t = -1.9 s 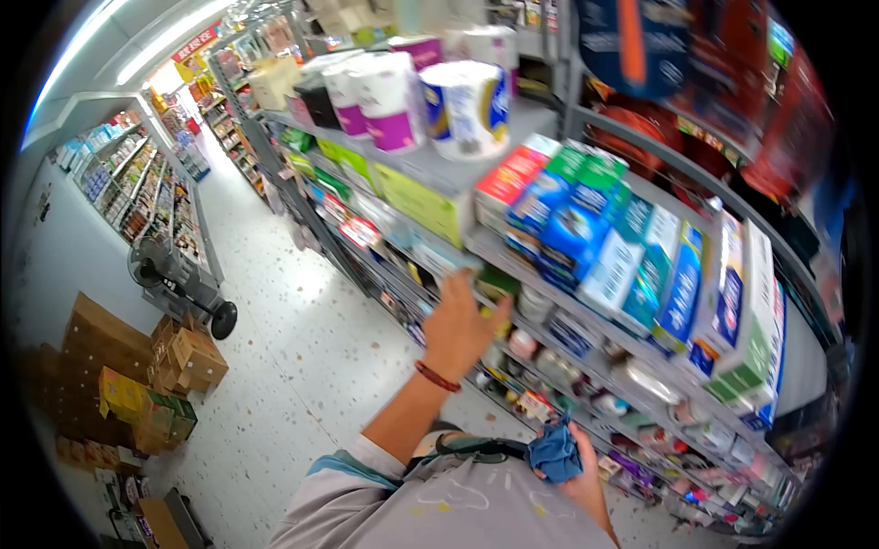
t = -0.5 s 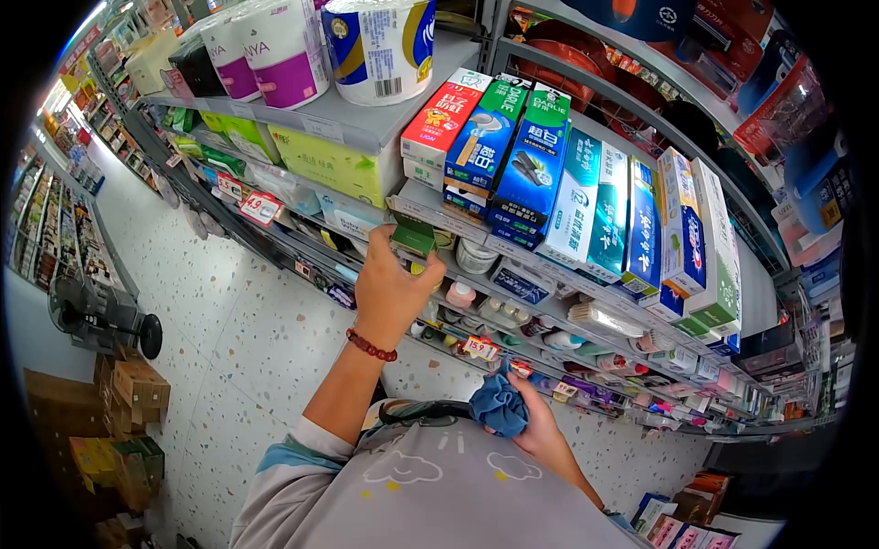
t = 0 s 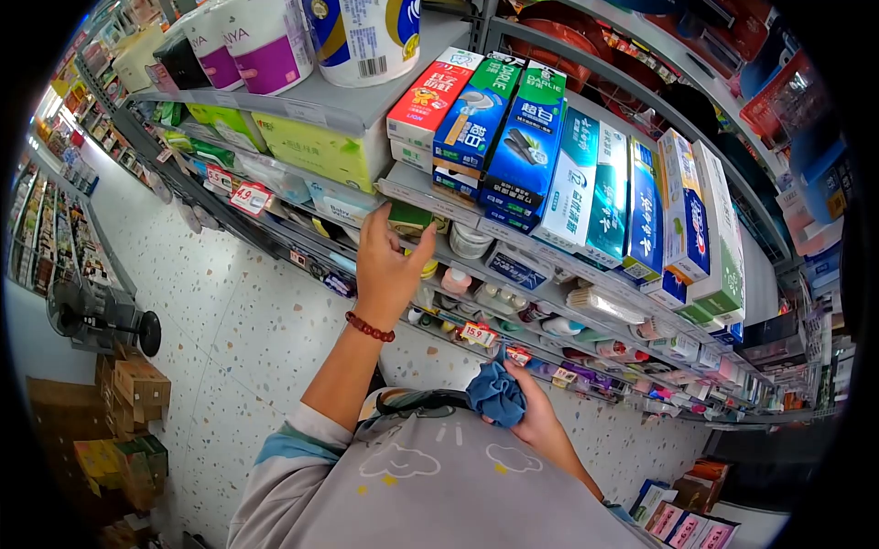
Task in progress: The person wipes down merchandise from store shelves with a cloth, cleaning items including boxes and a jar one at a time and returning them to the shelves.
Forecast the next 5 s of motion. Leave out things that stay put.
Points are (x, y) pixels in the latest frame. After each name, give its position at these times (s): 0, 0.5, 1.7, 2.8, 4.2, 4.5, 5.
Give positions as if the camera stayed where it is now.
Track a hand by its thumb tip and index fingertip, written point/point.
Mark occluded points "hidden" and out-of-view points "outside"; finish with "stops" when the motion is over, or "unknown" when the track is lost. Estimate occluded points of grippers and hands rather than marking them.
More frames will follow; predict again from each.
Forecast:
blue cloth: (496, 394) (498, 394) (499, 390) (479, 410) (476, 399) (486, 391) (484, 394)
green and gold box: (409, 217) (404, 218) (395, 227) (470, 357) (458, 358) (476, 340) (465, 348)
left hand: (431, 232)/(390, 204) (425, 226)/(387, 205) (421, 237)/(386, 212) (463, 399)/(447, 326) unknown
right hand: (514, 362)/(491, 368) (518, 361)/(494, 368) (515, 361)/(500, 364) (457, 364)/(459, 335) (465, 357)/(461, 344) (483, 333)/(480, 315) (496, 335)/(490, 316)

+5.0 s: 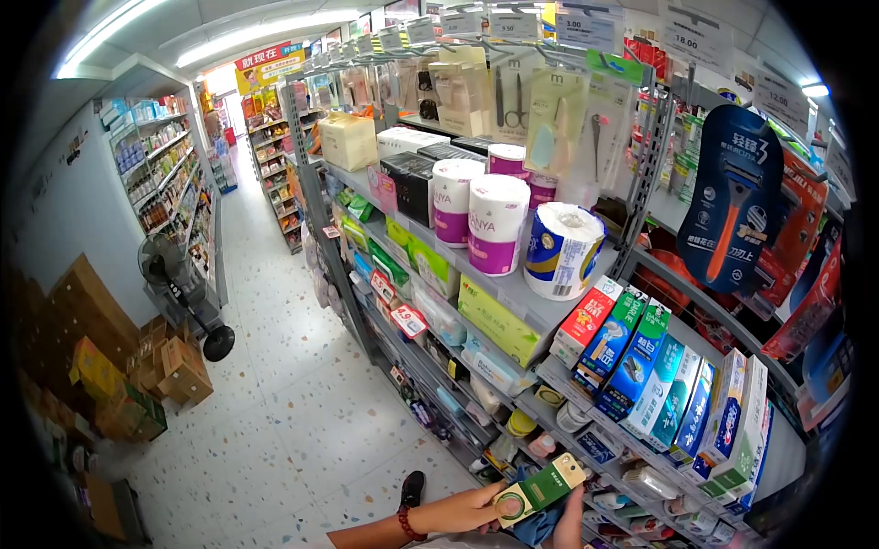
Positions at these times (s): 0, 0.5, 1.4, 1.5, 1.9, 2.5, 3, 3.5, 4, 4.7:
blue cloth: (537, 527) (521, 528) (521, 536) (520, 538) (533, 531) (569, 514) (545, 474) (573, 468) (569, 476) (552, 482)
green and gold box: (540, 490) (546, 483) (537, 494) (536, 499) (534, 497) (534, 475) (515, 503) (522, 506) (525, 504) (540, 495)
left hand: (514, 501)/(518, 500) (525, 494)/(504, 496) (521, 515)/(527, 476) (518, 518)/(529, 478) (511, 515)/(528, 474) (515, 506)/(524, 455) (517, 493)/(522, 486) (524, 487)/(536, 488) (522, 486)/(535, 495) (526, 482)/(536, 498)
right hand: (566, 486)/(564, 474) (545, 496)/(539, 483) (534, 500)/(535, 487) (533, 502)/(537, 488) (541, 506)/(545, 494) (613, 490)/(601, 481) (539, 484)/(555, 467) (528, 497)/(552, 479) (548, 497)/(567, 482) (533, 510)/(552, 492)

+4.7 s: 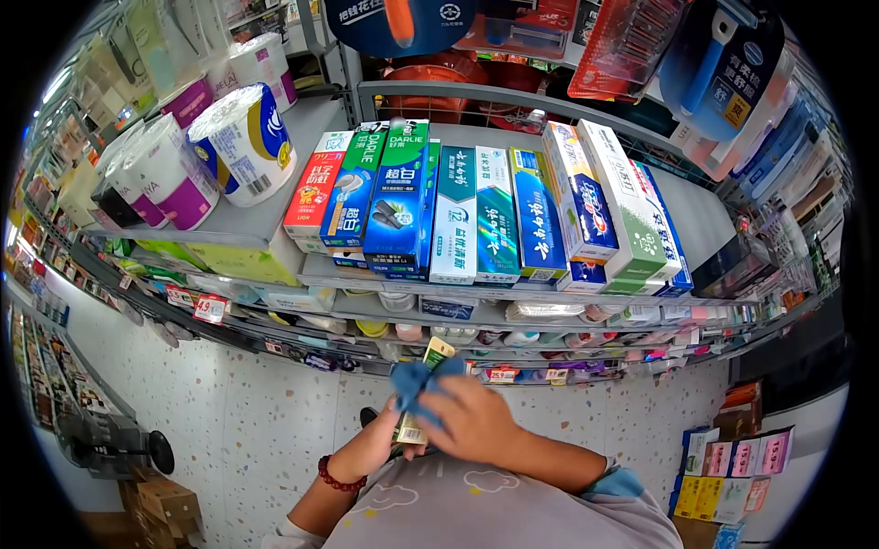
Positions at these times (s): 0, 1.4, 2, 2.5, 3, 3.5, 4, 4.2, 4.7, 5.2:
blue cloth: (416, 383) (441, 399) (442, 388) (448, 352) (446, 382) (438, 380) (476, 365) (456, 382) (446, 384) (447, 389)
green and gold box: (422, 398) (442, 387) (424, 384) (421, 407) (403, 405) (421, 402) (438, 411) (426, 402) (424, 387) (424, 400)
left hand: (391, 399)/(425, 401) (404, 400)/(437, 392) (396, 402)/(439, 416) (392, 401)/(439, 425) (379, 399)/(435, 409) (406, 433)/(437, 406) (426, 443)/(446, 419) (428, 432)/(442, 407) (428, 430)/(434, 392) (435, 436)/(416, 392)
right hand: (424, 421)/(421, 397) (436, 440)/(419, 422) (432, 441)/(412, 421) (450, 382)/(444, 351) (434, 443)/(418, 417) (437, 423)/(431, 397) (466, 378)/(475, 358) (447, 405)/(454, 382) (442, 409)/(446, 385) (445, 407)/(444, 388)

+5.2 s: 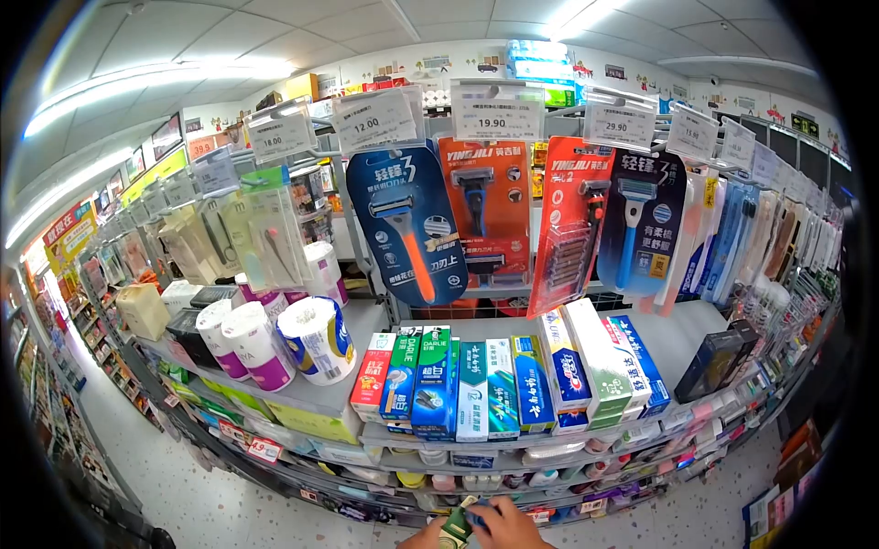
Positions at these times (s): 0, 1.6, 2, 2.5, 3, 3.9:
blue cloth: (475, 516) hidden (460, 510) (437, 509) (429, 530) (456, 504)
green and gold box: (456, 526) hidden (444, 522) (425, 515) (411, 495) (440, 499)
left hand: outside/(450, 520) outside/(445, 523) outside/(436, 520) (404, 506)/(420, 509) (389, 493)/(417, 501) (443, 521)/(446, 499)
right hand: (474, 530)/(473, 515) (453, 536)/(453, 527) (459, 511)/(461, 500) (439, 534)/(437, 511) outside/(427, 532) (460, 514)/(450, 497)

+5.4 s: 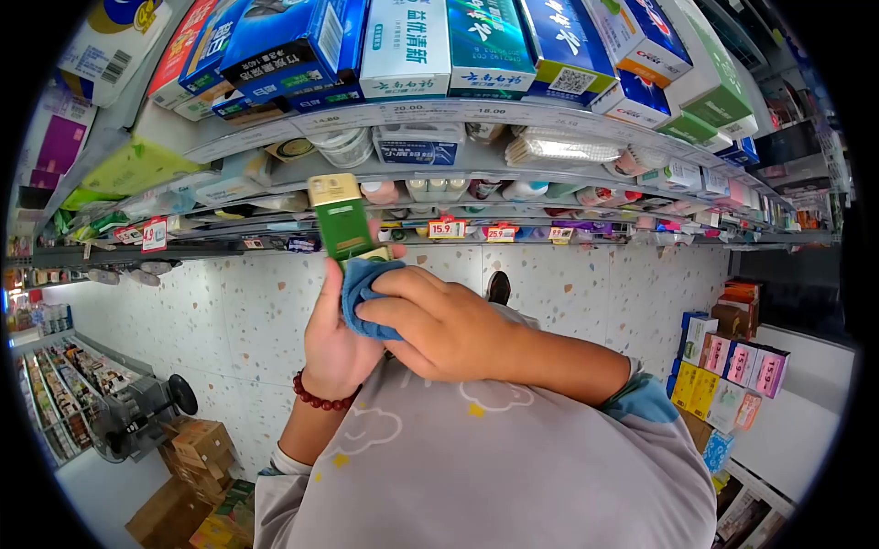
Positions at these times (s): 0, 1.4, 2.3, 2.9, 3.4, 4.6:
blue cloth: (367, 295) (402, 268) (398, 268) (403, 214) (360, 331) (492, 270)
green and gold box: (346, 231) (344, 251) (371, 298) (394, 311) (338, 270) (478, 14)
left hand: (325, 264)/(376, 227) (307, 280)/(334, 235) (329, 288)/(388, 277) (354, 293)/(410, 284) (300, 296)/(348, 261) (461, 101)/(508, 29)
right hand: (391, 326)/(372, 296) (392, 315)/(390, 274) (396, 243)/(383, 201) (395, 251)/(392, 203) (369, 374)/(355, 342) (481, 251)/(478, 243)

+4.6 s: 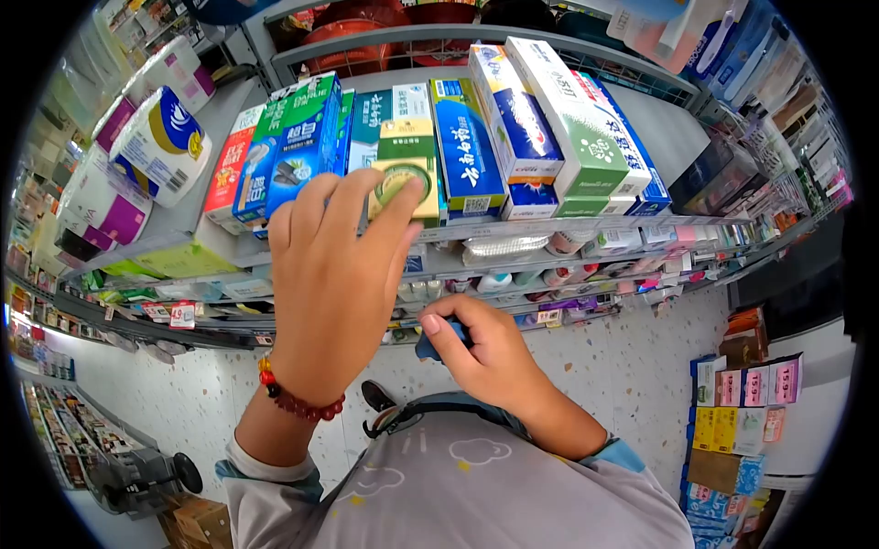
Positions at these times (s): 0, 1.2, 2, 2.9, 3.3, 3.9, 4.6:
blue cloth: (438, 339) (441, 396) (433, 389) (435, 383) (435, 379) (393, 377) (222, 415)
green and gold box: hidden (299, 259) (267, 274) (265, 273) (264, 285) (270, 394) (210, 419)
left hand: (397, 236)/(414, 190) (313, 262)/(296, 258) (286, 283)/(279, 274) (284, 276)/(272, 278) (291, 284)/(286, 284) (255, 397)/(294, 388) (203, 421)/(231, 405)
right hand: (426, 326)/(429, 322) (437, 372)/(436, 372) (430, 401)/(435, 379) (433, 393)/(434, 372) (433, 389)/(436, 373) (390, 372)/(389, 355) (234, 429)/(221, 421)

